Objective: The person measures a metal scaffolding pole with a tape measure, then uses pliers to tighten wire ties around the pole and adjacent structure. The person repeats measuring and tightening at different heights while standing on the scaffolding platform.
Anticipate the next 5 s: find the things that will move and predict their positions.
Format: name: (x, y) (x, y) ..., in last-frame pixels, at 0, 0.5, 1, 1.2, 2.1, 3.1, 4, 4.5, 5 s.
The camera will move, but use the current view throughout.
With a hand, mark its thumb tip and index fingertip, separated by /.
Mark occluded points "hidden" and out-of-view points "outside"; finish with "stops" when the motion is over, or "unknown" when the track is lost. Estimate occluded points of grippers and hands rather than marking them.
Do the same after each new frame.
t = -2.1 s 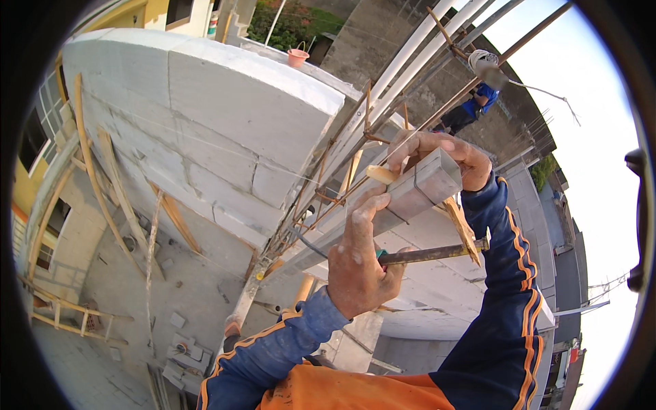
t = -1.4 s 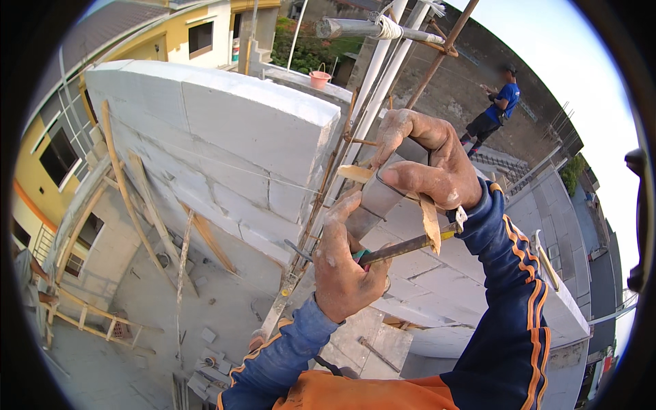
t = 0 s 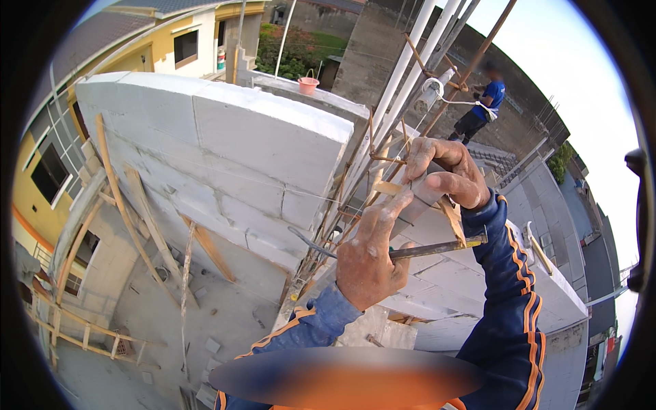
green and pink tape measure: (396, 254) (391, 261) (305, 266) (291, 236) (299, 203) (301, 199) stops
left hand: (410, 246)/(404, 198) (407, 254)/(400, 200) (335, 277)/(316, 261) (314, 243)/(297, 235) (321, 207)/(308, 205) (321, 203)/(309, 200) stops
right hand: (431, 185)/(417, 179) (439, 181)/(415, 165) (459, 277)/(450, 269) (366, 256)/(355, 258) (357, 225)/(346, 231) (357, 224)/(344, 224) (351, 242)/(346, 248) unknown

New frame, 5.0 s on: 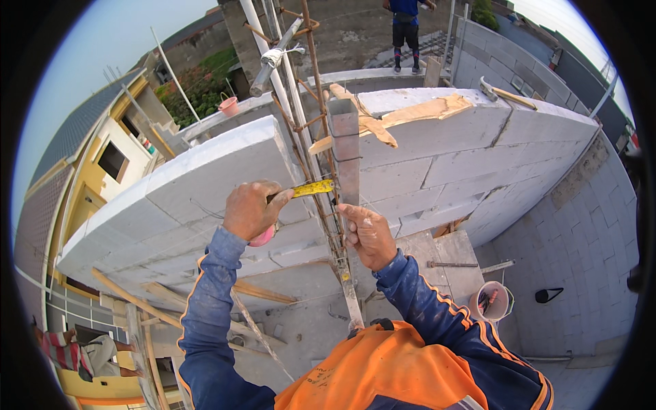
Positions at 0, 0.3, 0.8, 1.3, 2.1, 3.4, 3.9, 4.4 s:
green and pink tape measure: (273, 202) (272, 211) (352, 298) (394, 319) (488, 306) hidden hidden hidden
left hand: (290, 194)/(282, 197) (291, 203)/(282, 208) (341, 280)/(348, 276) (377, 281)/(372, 263) (488, 302)/(478, 297) (467, 350)/(450, 347) (400, 265)/(378, 262) (246, 72)/(209, 75)
right hand: (343, 206)/(341, 214) (337, 217)/(333, 224) (348, 305)/(335, 290) (388, 320)/(386, 314) (493, 301)/(482, 303) (470, 330)/(469, 327) (479, 274)/(476, 273) (486, 294)/(486, 289)

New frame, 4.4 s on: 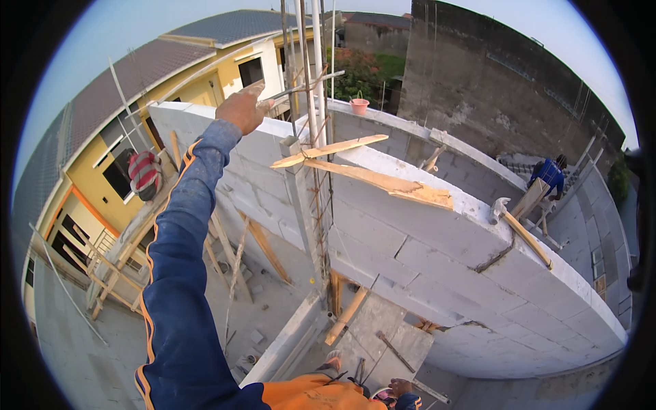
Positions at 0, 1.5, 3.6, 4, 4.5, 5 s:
right hand: (385, 392)/(390, 389) (364, 376)/(363, 377) unknown

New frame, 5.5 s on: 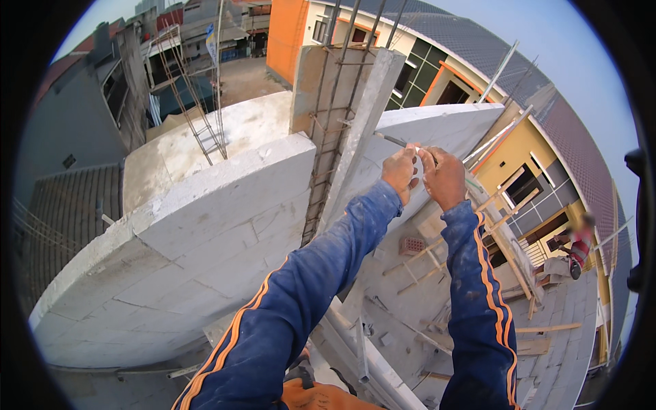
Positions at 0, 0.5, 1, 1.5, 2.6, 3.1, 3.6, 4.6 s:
metal rod with white plumb line: (400, 142) (395, 147) (389, 146) (384, 150) (384, 141) (383, 142) (383, 144) (390, 149)
left hand: (410, 146)/(419, 146) (394, 156)/(397, 154) (384, 171)/(380, 171) (375, 171)/(374, 171) (382, 173)/(379, 170) (375, 179)/(372, 177) (378, 168)/(377, 166) (387, 153)/(391, 139)
right hand: (422, 152)/(422, 153) (413, 152)/(411, 159) (408, 156)/(411, 161) (401, 168)/(407, 169) (395, 152)/(405, 148) (392, 171)/(397, 160) (384, 152)/(381, 153) (390, 158)/(392, 146)

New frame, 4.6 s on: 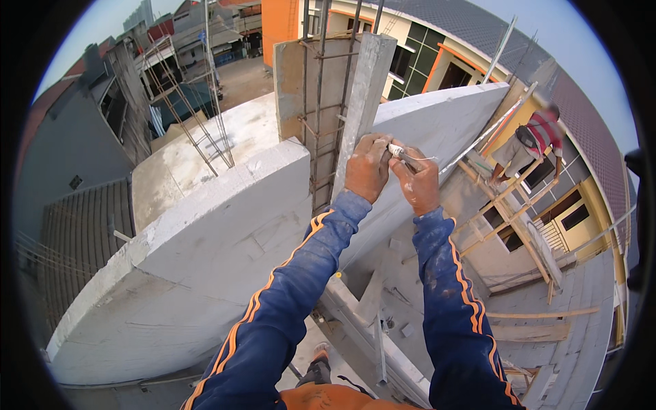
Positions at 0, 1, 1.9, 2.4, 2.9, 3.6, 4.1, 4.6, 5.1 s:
metal rod with white plumb line: (392, 149) (345, 124) (335, 131) (335, 132) (338, 126) (340, 128) (340, 128) (337, 129) (333, 129)
left hand: (388, 152)/(391, 136) (292, 143)/(286, 126) (274, 135)/(273, 129) (272, 136)/(276, 128) (274, 135)/(273, 126) (282, 141)/(277, 137) (283, 141)/(281, 132) (283, 138)/(279, 131) (277, 138)/(271, 130)
right hand: (392, 158)/(393, 144) (409, 108)/(397, 115) (381, 126)/(371, 134) (381, 138)/(373, 139) (380, 145)/(376, 142) (406, 122)/(396, 127) (413, 121)/(401, 126) (403, 124)/(390, 132) (391, 131)/(380, 133)

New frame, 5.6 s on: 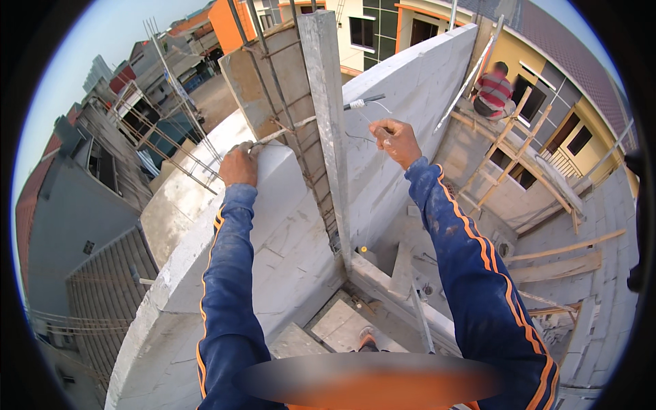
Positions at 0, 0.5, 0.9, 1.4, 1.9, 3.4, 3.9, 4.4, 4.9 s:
metal rod with white plumb line: (311, 120) (310, 120) (308, 122) (308, 121) (306, 120) (293, 125) (288, 126) stops
left hand: (258, 148)/(251, 144) (257, 150)/(247, 150) (256, 150)/(246, 149) (257, 150)/(246, 149) (255, 149)/(244, 148) (237, 152)/(232, 141) (233, 148)/(228, 142) (239, 150)/(236, 145) (241, 152)/(236, 148)
right hand: (371, 128)/(369, 128) (374, 104)/(372, 106) (361, 124)/(360, 117) (362, 113)/(360, 107) (355, 122)/(351, 115) (346, 135)/(347, 128) (350, 126)/(346, 124) (351, 119)/(345, 121) (347, 118)/(345, 116)

